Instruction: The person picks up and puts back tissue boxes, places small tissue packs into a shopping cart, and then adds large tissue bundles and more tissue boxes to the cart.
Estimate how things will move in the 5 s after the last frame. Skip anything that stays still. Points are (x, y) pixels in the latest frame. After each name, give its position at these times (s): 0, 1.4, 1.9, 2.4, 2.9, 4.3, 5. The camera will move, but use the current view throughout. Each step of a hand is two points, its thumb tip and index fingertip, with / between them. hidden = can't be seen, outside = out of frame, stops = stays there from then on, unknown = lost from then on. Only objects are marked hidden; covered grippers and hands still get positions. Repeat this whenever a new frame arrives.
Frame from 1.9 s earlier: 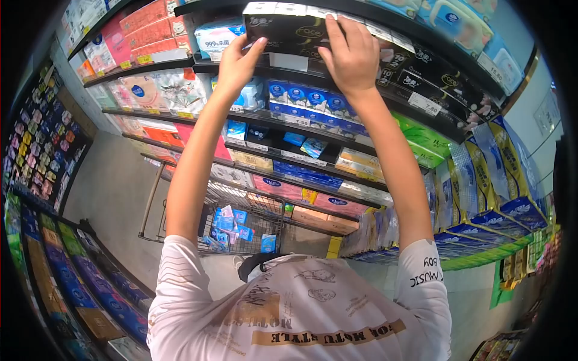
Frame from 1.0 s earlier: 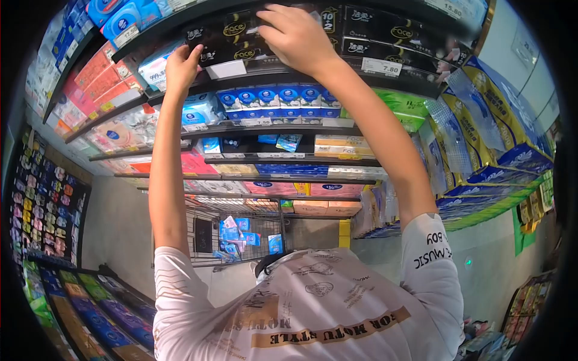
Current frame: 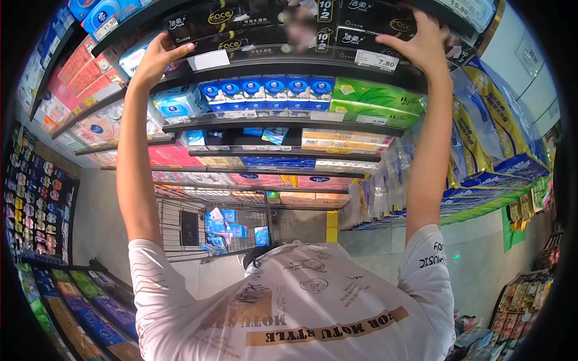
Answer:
long black tissue bundle: (247, 15) hidden hidden hidden hidden outside outside
blue wipes pack with white corner: (262, 236) (262, 236) (262, 236) (262, 236) (257, 236) (182, 206) (167, 205)
bright blue Vinda wipes pack: hidden hidden hidden hidden hidden (169, 192) (160, 209)
left hand: (193, 43)/(186, 37) (180, 101)/(161, 77) (203, 266)/(195, 265) (185, 259)/(178, 249) (196, 265)/(194, 254) (157, 196)/(169, 187) (152, 205)/(164, 199)
right hand: (383, 37)/(405, 7) (381, 48)/(404, 28) (200, 254)/(198, 259) (245, 241)/(251, 235) (253, 237)/(259, 226) (198, 199)/(198, 192) (182, 197)/(185, 196)

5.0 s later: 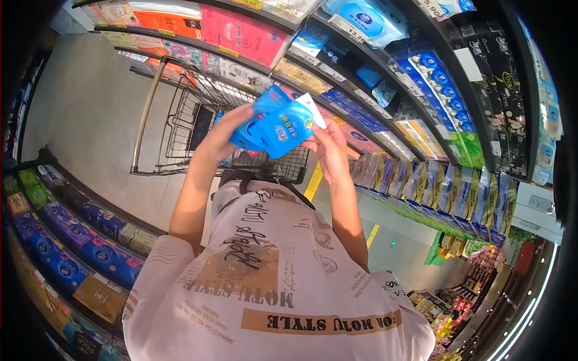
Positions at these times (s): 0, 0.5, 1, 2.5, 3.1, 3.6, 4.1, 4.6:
blue wipes pack with white corner: (291, 125) (316, 141) (318, 142) (310, 42) stops
bright blue Vinda wipes pack: (257, 120) (264, 116) (276, 118) (224, 150) (254, 124) (286, 132) (271, 159) (272, 146)
left hand: (251, 111)/(263, 105) (249, 104)/(262, 106) (261, 109)/(276, 105) (224, 157)/(219, 139) (254, 136)/(249, 123) (289, 143)/(283, 126) (276, 165)/(267, 155) (272, 152)/(265, 142)
right hand: (316, 124)/(313, 121) (339, 139)/(335, 124) (339, 140)/(336, 130) (316, 43)/(323, 41) (347, 57)/(358, 50) (382, 65)/(395, 53) (385, 67)/(394, 55) (379, 62)/(388, 50)

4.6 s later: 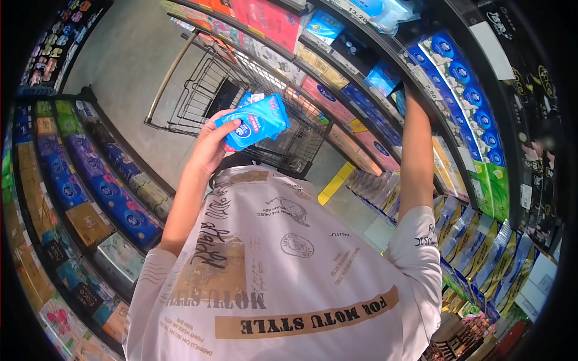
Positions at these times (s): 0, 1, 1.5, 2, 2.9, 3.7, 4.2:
bright blue Vinda wipes pack: (254, 122) (262, 145) (267, 147) (296, 144) (381, 81) (389, 80) (389, 80)
left hand: (238, 122)/(238, 113) (254, 145)/(255, 139) (250, 143)/(253, 135) (282, 124)/(289, 127) (248, 162)/(247, 158) (234, 161)/(229, 145) (210, 143)/(210, 137)
right hand: (401, 58)/(414, 48) (386, 35)/(394, 23) (391, 47)/(398, 33) (310, 162)/(320, 130) (389, 77)/(410, 75) (266, 121)/(267, 114) (253, 113)/(254, 102)

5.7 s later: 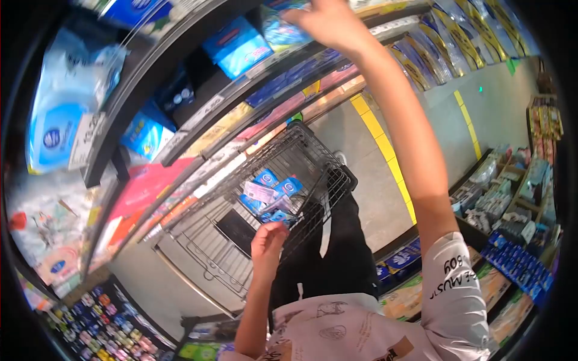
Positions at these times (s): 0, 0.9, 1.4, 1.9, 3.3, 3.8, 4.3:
light blue wipes pack: (285, 29) (277, 15) hidden hidden hidden hidden hidden
cartoon-print Vinda wipes pack: hidden hidden hidden hidden hidden (258, 224) (273, 210)
left hand: (282, 233)/(281, 225) (279, 244)/(279, 237) (280, 245)/(280, 239) (275, 242)/(275, 236) unknown
right hand: (294, 7)/outside outside outside (252, 3)/outside unknown

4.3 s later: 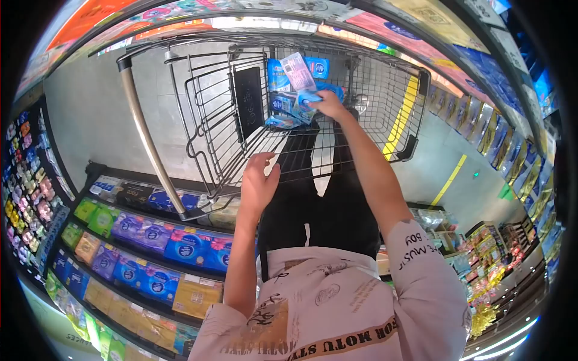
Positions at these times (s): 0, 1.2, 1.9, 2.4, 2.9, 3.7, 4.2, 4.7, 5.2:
cartoon-print Vinda wipes pack: (282, 120) (352, 105) hidden hidden hidden hidden hidden hidden hidden
cartoon-print Vinda wipes pack: (305, 105) (276, 145) (355, 152) (345, 152) (375, 138) (458, 180) hidden hidden hidden
left hand: (277, 166)/(273, 156) (287, 160)/(281, 148) (363, 172)/(361, 156) (353, 169)/(352, 153) (377, 161)/(377, 136) (439, 197)/(454, 171) (389, 184)/(394, 173) (337, 170)/(339, 161) (317, 179)/(318, 172)
right hand: (308, 104)/(312, 99) (358, 111)/(358, 92) unknown

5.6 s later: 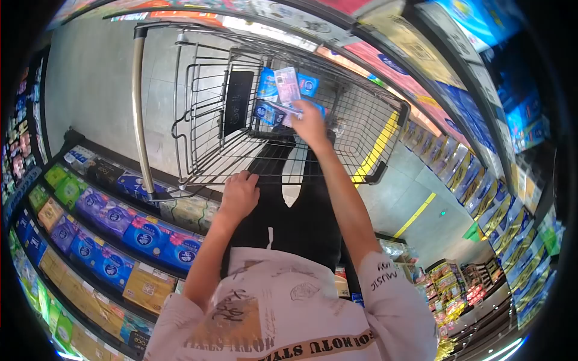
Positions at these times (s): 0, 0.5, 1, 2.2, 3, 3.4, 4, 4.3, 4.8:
dark navy Vinda wipes pack: (267, 114) (271, 123) (253, 154) (339, 196) (346, 161) (336, 154) (497, 111) (512, 86) (518, 91)
pink and white wipes pack: (287, 85) (287, 85) (286, 85) (359, 149) (445, 125) (455, 79) (419, 204) (402, 193) (392, 199)
left hand: (256, 189)/(255, 178) (254, 181)/(251, 166) (253, 152)/(250, 143) (356, 182)/(356, 175) (354, 172)/(359, 160) (341, 165)/(347, 154) (528, 126)/(518, 109) (545, 107)/(538, 95) (545, 114)/(536, 100)
right hand: (295, 114)/(297, 104) (272, 128)/(274, 124) (283, 102)/(288, 94) (396, 178)/(412, 168) (459, 187)/(469, 182) (491, 176)/(503, 158) (420, 216)/(423, 201) (412, 219)/(426, 190) (399, 225)/(412, 199)

